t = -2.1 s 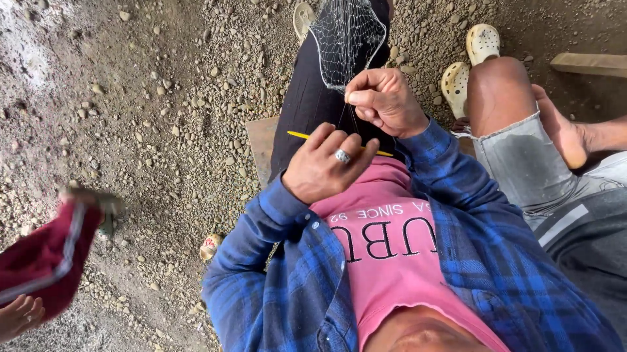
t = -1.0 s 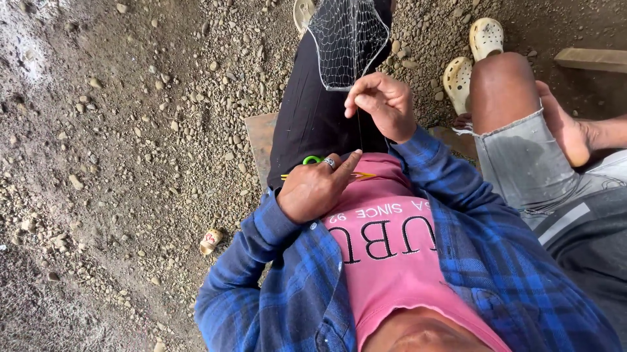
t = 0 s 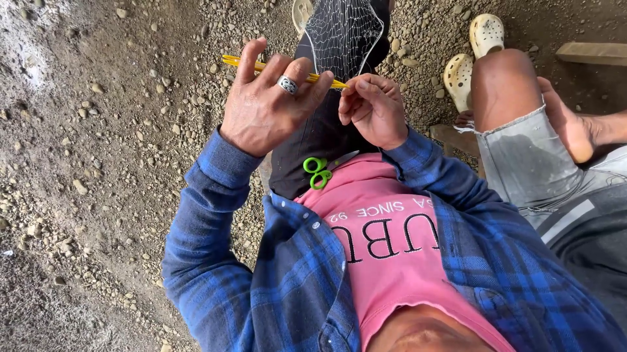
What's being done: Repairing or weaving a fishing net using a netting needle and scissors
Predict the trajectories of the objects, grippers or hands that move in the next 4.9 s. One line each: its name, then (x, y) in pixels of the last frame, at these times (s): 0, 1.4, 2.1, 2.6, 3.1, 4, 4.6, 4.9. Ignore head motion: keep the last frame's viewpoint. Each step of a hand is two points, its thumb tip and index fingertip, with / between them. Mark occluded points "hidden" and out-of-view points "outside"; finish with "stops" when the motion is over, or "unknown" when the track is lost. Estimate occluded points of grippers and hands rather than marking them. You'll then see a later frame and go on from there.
yellow netting needle: (284, 72) (305, 167) (315, 171) (340, 173) (277, 53) (317, 178) (334, 170) (346, 163)
white mesh fishing net: (343, 37) (337, 43) (339, 46) (335, 44) (335, 33) (326, 31) (328, 40) (330, 28)
left hand: (309, 74)/(329, 70) (310, 169)/(311, 145) (320, 171)/(339, 151) (341, 177)/(359, 152) (305, 56)/(320, 48) (323, 189)/(338, 180) (348, 173)/(355, 145) (355, 167)/(363, 138)
right hand: (359, 83)/(346, 92) (352, 91)/(343, 88) (345, 97)/(344, 103) (342, 88)/(341, 87) (354, 68)/(341, 80) (345, 81)/(333, 79) (337, 86)/(341, 85) (356, 68)/(362, 63)

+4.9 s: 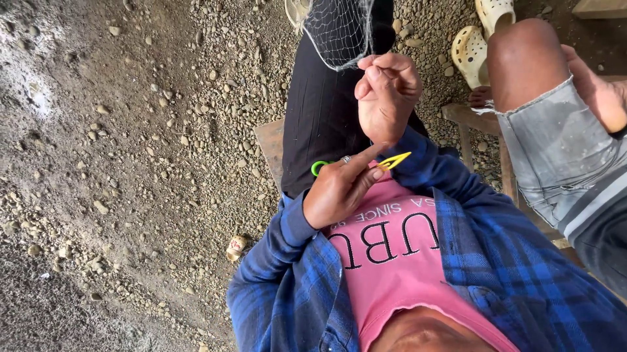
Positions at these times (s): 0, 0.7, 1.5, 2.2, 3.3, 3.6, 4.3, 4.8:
yellow netting needle: (370, 172) (380, 168) (389, 166) (377, 182) (317, 65) (449, 176) (465, 185) (463, 187)
white mesh fishing net: (339, 31) (348, 20) (355, 13) (340, 32) (348, 23) (319, 25) (325, 38) (336, 38)
left hand: (380, 175)/(385, 144) (390, 169)/(395, 140) (399, 167)/(402, 135) (378, 177)/(389, 140) (348, 73)/(355, 65) (460, 169)/(473, 175) (493, 196)/(496, 196) (481, 193)/(491, 197)
right hand: (370, 69)/(377, 64) (367, 60)/(371, 58) (369, 62)/(390, 41) (333, 102)/(333, 101) (328, 88)/(333, 96) (557, 60)/(552, 56) (472, 62)/(465, 65) (354, 88)/(352, 89)

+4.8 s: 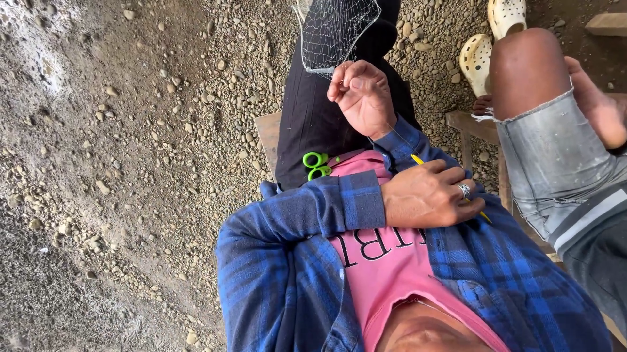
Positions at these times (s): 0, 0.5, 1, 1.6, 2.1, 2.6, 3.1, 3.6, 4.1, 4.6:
yellow netting needle: (451, 188) (307, 111) (307, 101) (330, 80) (335, 70) (339, 18) (329, 84) (333, 76) (219, 13) (265, 73)
white mesh fishing net: (336, 32) (347, 33) (347, 31) (344, 22) (353, 17) (357, 26) (340, 22) (342, 23) (338, 36) (336, 35)
left hand: (468, 195)/(477, 199) (294, 115)/(318, 94) (297, 105)/(324, 86) (349, 80)/(350, 64) (337, 62)/(323, 74) (331, 10)/(333, 15) (322, 85)/(346, 80) (342, 78)/(360, 74) outside (307, 74)/(309, 79)
right hand: (351, 83)/(349, 84) (354, 87)/(355, 89) (352, 81)/(353, 83) (341, 82)/(345, 88) (330, 88)/(344, 98) (328, 93)/(337, 98) (341, 74)/(340, 73) (345, 71)/(341, 70) (339, 79)/(340, 81) (336, 79)/(339, 81)

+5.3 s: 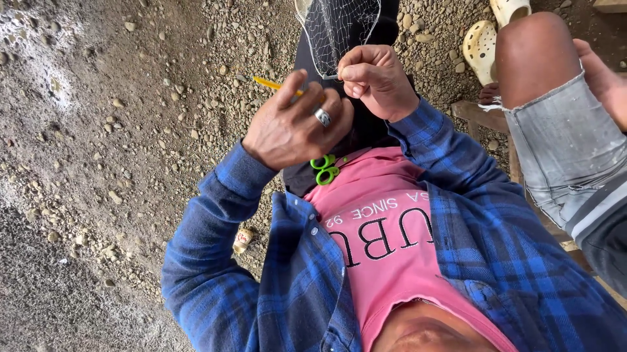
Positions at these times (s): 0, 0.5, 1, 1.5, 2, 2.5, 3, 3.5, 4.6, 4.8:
yellow netting needle: (294, 92) (298, 88) (341, 133) (320, 174) (334, 183) (277, 75) (287, 66) (363, 211) (371, 164) (370, 163)
left hand: (330, 102)/(342, 100) (323, 95)/(335, 94) (373, 171)/(384, 165) (328, 178)/(330, 153) (351, 187)/(361, 163) (310, 78)/(324, 68) (316, 68)/(332, 66) (367, 209)/(381, 205) (382, 164)/(393, 143) (381, 165)/(390, 141)
right hand: (341, 72)/(341, 75) (339, 72)/(339, 75) (338, 85)/(335, 86) (329, 102)/(332, 105) (346, 98)/(345, 99) (359, 72)/(350, 83) (354, 74)/(342, 84) (350, 89)/(338, 92) (374, 70)/(382, 67) (375, 64)/(388, 61)

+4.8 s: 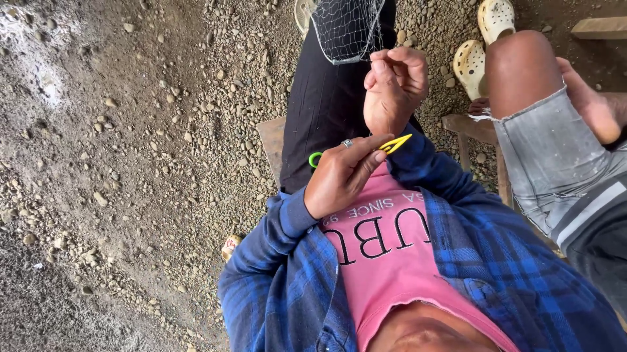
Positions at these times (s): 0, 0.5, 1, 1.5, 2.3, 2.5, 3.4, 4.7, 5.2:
yellow netting needle: (372, 155) (390, 156) (382, 161) (313, 108) (309, 51) (339, 54) (451, 166) (318, 101) (356, 59)
white mesh fishing net: (346, 28) (359, 26) (350, 35) (347, 34) (353, 24) (353, 17) (346, 40) (352, 35) (354, 16)
left hand: (383, 157)/(391, 135) (400, 160)/(411, 137) (391, 168)/(405, 144) (317, 114)/(330, 94) (345, 55)/(356, 48) (383, 84)/(389, 76) (470, 168)/(486, 169) (319, 99)/(338, 86) (354, 66)/(364, 45)
right hand: (378, 62)/(391, 59) (381, 71)/(394, 64) (364, 98)/(374, 86) (335, 93)/(336, 93) (332, 86)/(335, 82) (342, 82)/(342, 89) (374, 70)/(358, 76) (362, 82)/(360, 83) (359, 62)/(359, 66)

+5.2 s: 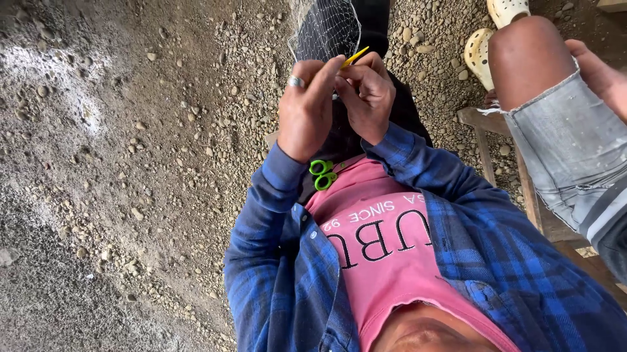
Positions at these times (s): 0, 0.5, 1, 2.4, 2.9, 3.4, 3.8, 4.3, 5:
yellow netting needle: (333, 72) (331, 80) (329, 90) (346, 211) (332, 172) (314, 162) (277, 83) (303, 90) (356, 191)
white mesh fishing net: (326, 32) (350, 25) (331, 33) (323, 48) (322, 51) (324, 52) (328, 45) (325, 44) (322, 55)
left hand: (332, 78)/(338, 58) (326, 11)/(318, 16) (332, 87)/(352, 72) (348, 211)/(369, 208) (351, 175)/(352, 150) (330, 149)/(344, 126) (310, 82)/(321, 73) (327, 95)/(342, 81) (371, 195)/(386, 184)
right hand: (336, 75)/(338, 78) (326, 89)/(342, 93) (334, 87)/(344, 93) (334, 86)/(334, 88) (332, 99)/(333, 100) (349, 85)/(343, 94) (352, 84)/(342, 98) (345, 94)/(346, 106) (336, 97)/(330, 101)

